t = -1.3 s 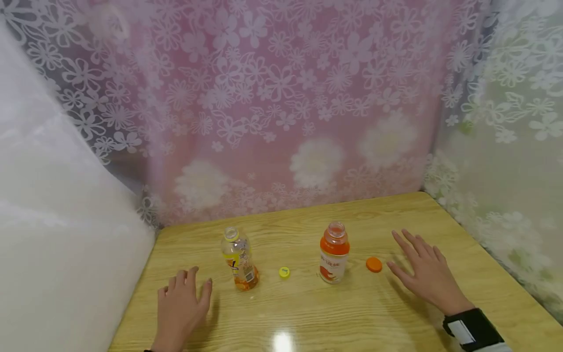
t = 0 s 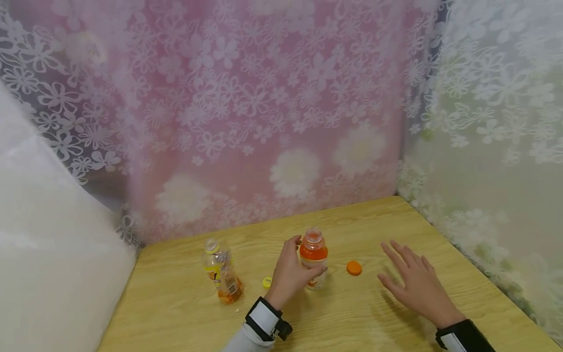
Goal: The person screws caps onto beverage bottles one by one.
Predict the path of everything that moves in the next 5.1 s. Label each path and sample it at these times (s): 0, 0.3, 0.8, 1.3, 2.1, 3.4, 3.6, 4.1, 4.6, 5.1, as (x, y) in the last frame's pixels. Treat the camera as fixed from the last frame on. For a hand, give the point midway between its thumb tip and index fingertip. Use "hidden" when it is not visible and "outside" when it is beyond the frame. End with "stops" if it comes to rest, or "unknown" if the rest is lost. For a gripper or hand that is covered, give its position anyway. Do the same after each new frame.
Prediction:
orange drink bottle with white label: (314, 259) (313, 260) (312, 259) (304, 285) (286, 307) (294, 318) (296, 316) (299, 317) stops
orange bottle cap: (354, 267) (354, 267) (354, 267) (354, 267) (349, 269) (297, 288) stops
left hand: (317, 249) (321, 249) (321, 251) (314, 276) (295, 297) (305, 306) (307, 307) (310, 306) stops
right hand: (383, 259) (382, 261) (376, 262) (362, 265) (347, 270) (292, 293) (294, 294) (297, 291) (291, 289) (295, 292)

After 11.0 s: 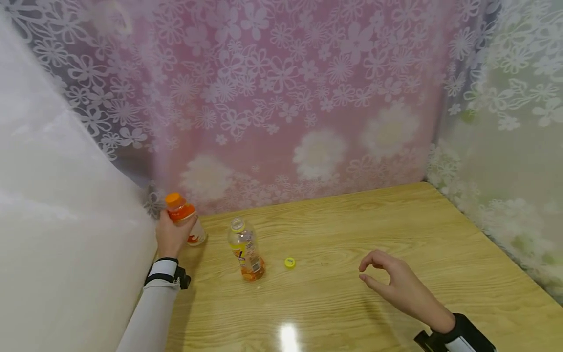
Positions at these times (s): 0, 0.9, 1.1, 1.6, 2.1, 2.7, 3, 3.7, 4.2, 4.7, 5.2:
clear bottle with yellow label: (246, 251) (246, 251) (246, 251) (246, 251) (249, 262) (275, 297) (282, 302) (293, 300) (305, 307) stops
yellow bottle cap: (289, 262) (289, 262) (289, 262) (289, 262) (289, 262) hidden hidden (322, 245) (307, 274) stops
left hand: (189, 212) (195, 207) (226, 223) (251, 234) (256, 244) (285, 278) (293, 282) (306, 279) (319, 288) stops
right hand: (362, 272) (359, 281) (356, 281) (350, 281) (318, 268) (287, 265) (287, 268) (322, 247) (308, 276) (310, 281) (307, 276)

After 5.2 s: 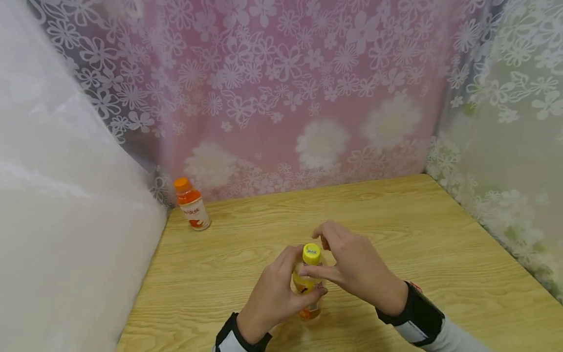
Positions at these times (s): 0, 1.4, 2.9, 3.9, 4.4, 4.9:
yellow bottle cap: (311, 253) (314, 260) (319, 262) (311, 254) stops

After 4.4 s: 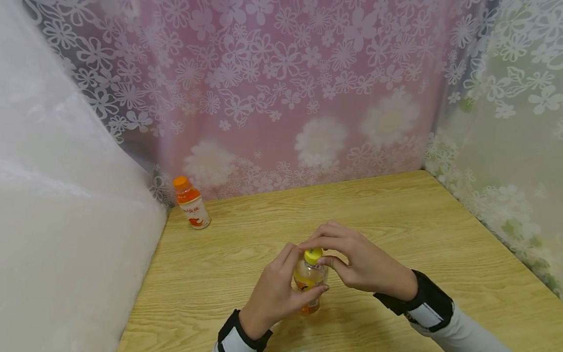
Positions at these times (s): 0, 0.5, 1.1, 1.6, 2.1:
clear bottle with yellow label: (311, 282) (309, 281) (311, 274) (289, 257) (229, 202)
yellow bottle cap: (313, 254) (312, 252) (317, 248) (287, 225) (220, 176)
left hand: (324, 268) (323, 265) (323, 262) (298, 237) (232, 186)
right hand: (312, 255) (311, 255) (321, 251) (323, 249) (348, 264)

